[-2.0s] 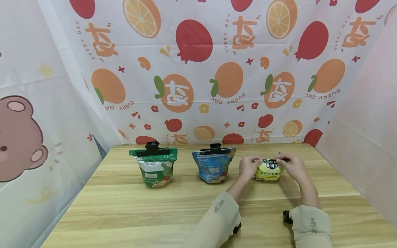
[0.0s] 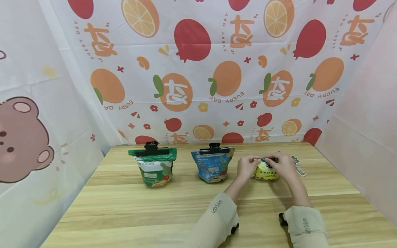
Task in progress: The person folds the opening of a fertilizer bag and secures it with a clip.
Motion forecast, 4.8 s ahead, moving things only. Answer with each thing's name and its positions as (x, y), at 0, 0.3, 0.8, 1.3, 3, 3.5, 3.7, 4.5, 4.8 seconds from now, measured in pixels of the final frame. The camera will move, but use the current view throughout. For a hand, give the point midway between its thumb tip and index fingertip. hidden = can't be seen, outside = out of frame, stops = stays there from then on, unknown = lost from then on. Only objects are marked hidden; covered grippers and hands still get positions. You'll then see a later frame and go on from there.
silver metal clip: (294, 163) (294, 163) (294, 163) hidden (291, 163) (291, 164) (293, 157) (282, 143) (278, 146)
right hand: (256, 159) (256, 159) (255, 159) (266, 151) (288, 170) (286, 162) (288, 153) (277, 138) (273, 142)

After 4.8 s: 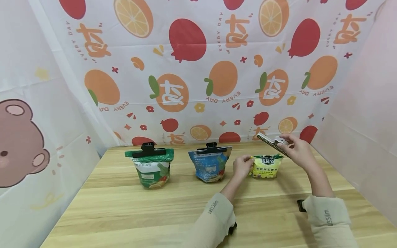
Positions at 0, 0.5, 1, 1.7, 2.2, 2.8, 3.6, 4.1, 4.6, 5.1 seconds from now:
silver metal clip: (275, 145) (271, 144) (271, 149) (269, 153) (268, 155) (266, 156) (268, 155) (268, 154) (263, 150) hidden
left hand: (244, 158) (244, 158) (245, 158) (245, 159) (243, 159) (243, 158) (243, 158) (246, 163) (245, 167) unknown
right hand: (270, 141) (266, 144) (264, 148) (261, 151) (260, 152) (256, 153) (273, 145) (272, 161) (266, 165) unknown

